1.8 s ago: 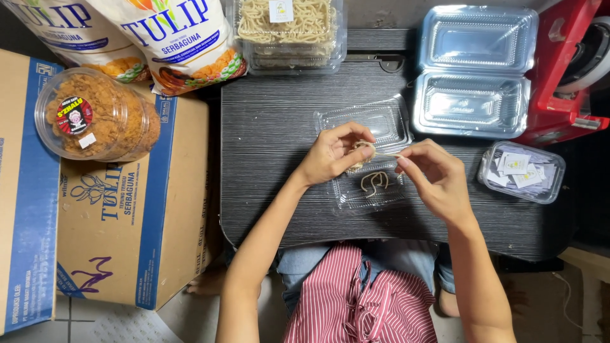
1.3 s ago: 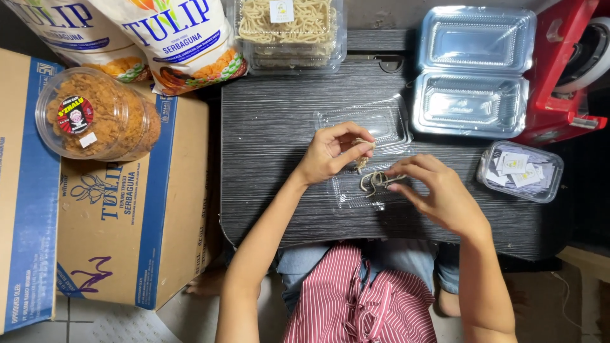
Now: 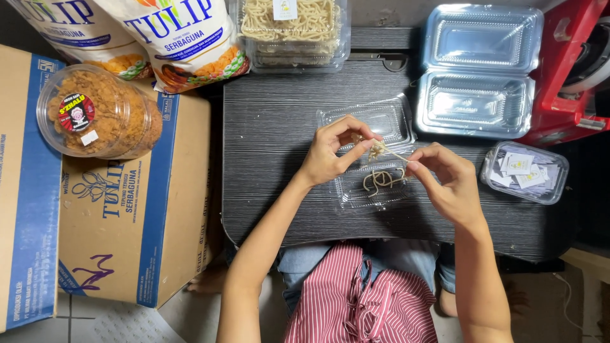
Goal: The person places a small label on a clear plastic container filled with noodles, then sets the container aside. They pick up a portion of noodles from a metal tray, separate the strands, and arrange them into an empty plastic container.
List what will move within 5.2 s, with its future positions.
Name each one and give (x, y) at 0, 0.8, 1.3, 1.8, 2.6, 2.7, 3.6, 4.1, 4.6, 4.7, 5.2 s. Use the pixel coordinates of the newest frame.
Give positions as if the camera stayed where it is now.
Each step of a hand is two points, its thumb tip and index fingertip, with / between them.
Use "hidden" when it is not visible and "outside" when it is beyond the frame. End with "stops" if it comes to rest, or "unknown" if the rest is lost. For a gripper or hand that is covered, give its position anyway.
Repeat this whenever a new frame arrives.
clump of pale yellow noodles: (375, 150) (372, 150) (374, 150) (376, 161) (361, 149) (362, 148) (359, 151) (361, 155) (355, 147) stops
left hand: (374, 143)/(374, 136) (372, 141)/(372, 135) (375, 142)/(375, 136) (372, 145)/(374, 138) (359, 133)/(365, 127) (361, 133)/(367, 127) (354, 131)/(362, 127) (382, 163)/(384, 149) (376, 150)/(379, 145) stops
right hand: (407, 165)/(407, 160) (386, 167)/(386, 160) (366, 184)/(356, 170) (379, 168)/(383, 156) (414, 172)/(414, 169) (395, 180)/(397, 167) (414, 155)/(409, 155) (438, 155)/(429, 152) (423, 160)/(421, 159) (401, 171)/(400, 165) (367, 155)/(371, 148)

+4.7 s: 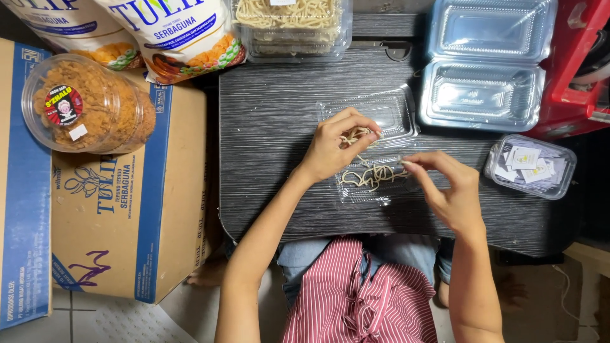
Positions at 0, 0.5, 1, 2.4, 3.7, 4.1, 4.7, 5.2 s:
clump of pale yellow noodles: (355, 137) (357, 140) (356, 144) (372, 158) (382, 155) (392, 144) (409, 148) (387, 156)
left hand: (375, 138)/(378, 131) (377, 139)/(381, 134) (383, 152)/(380, 144) (392, 163)/(394, 159) (381, 148)/(388, 136) (380, 146)/(384, 138) (383, 155)/(394, 144) (387, 158)/(390, 151)
right hand: (405, 166)/(404, 159) (369, 149)/(374, 142) (400, 152)/(401, 147) (393, 165)/(392, 164) (386, 160)/(392, 144) (433, 145)/(434, 140) (432, 146)/(440, 128) (391, 160)/(414, 128)

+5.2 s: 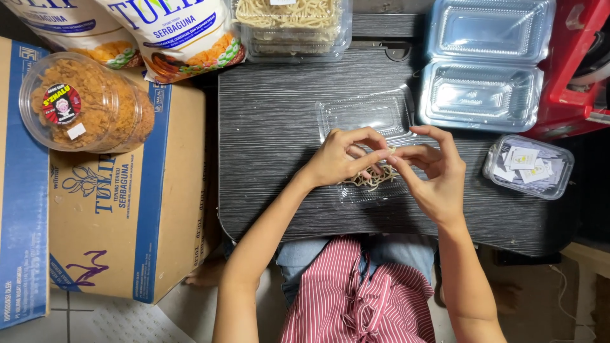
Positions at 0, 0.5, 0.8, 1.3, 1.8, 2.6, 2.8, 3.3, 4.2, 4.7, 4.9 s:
clump of pale yellow noodles: (386, 155) (383, 152) (375, 150) (360, 140) (358, 142) (346, 133) (353, 137) (377, 139) (373, 138) (366, 129) (375, 136)
left hand: (387, 157)/(389, 150) (384, 152)/(385, 134) (378, 139)/(376, 126) (365, 121)/(361, 113) (364, 118)/(360, 110) (348, 111)/(343, 107) (357, 118)/(353, 114) (379, 138)/(374, 116) (370, 132)/(359, 113) (366, 128)/(354, 111) (383, 148)/(374, 123)
right hand: (390, 159)/(413, 127) (384, 161)/(403, 134) (380, 167)/(391, 148) (381, 183)/(380, 168) (359, 160)/(360, 158) (402, 168)/(390, 165) (366, 165)/(364, 157) (375, 159)/(378, 157) (397, 161)/(395, 164) (396, 166)/(397, 163) (386, 157)/(392, 142)

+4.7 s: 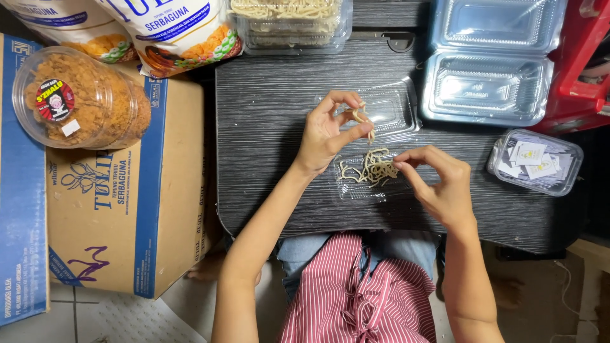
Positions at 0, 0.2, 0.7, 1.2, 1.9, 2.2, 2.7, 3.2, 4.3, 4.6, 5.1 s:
clump of pale yellow noodles: (366, 124) (375, 131) (380, 139) (383, 146) (386, 161) (388, 164) (394, 163) (394, 163) (392, 161) (389, 161) (384, 162)
left hand: (366, 123)/(354, 104) (383, 143)/(374, 117) (386, 154)/(386, 122) (384, 157)/(387, 124) (387, 152)/(393, 129) (389, 172)/(401, 152) (388, 162)/(395, 155) (385, 156)/(393, 153) (385, 158)/(393, 154) (387, 159)/(394, 153) (385, 143)/(389, 144)
right hand: (396, 162)/(397, 159) (386, 153)/(393, 137) (392, 154)/(393, 142) (387, 160)/(393, 150) (389, 162)/(391, 160) (395, 155)/(403, 153) (425, 158)/(432, 156) (410, 165)/(414, 162) (401, 154)/(398, 153) (391, 154)/(395, 148) (402, 155)/(406, 154)

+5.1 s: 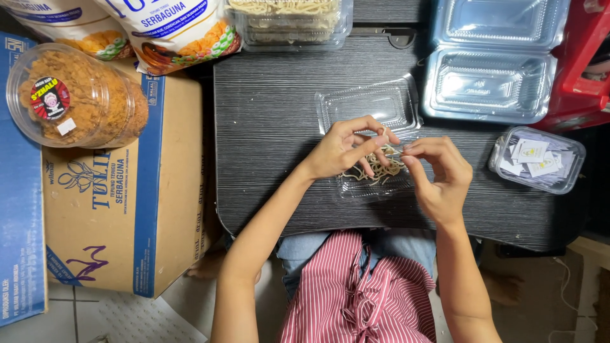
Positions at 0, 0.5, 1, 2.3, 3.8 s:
left hand: (387, 141)/(391, 142) (360, 119)/(368, 125) (377, 158)/(377, 167) (392, 144)/(402, 141) (383, 157)/(377, 158)
right hand: (403, 154)/(408, 152) (460, 147)/(458, 144) (458, 151)/(459, 149) (387, 151)/(393, 145) (412, 163)/(416, 165)

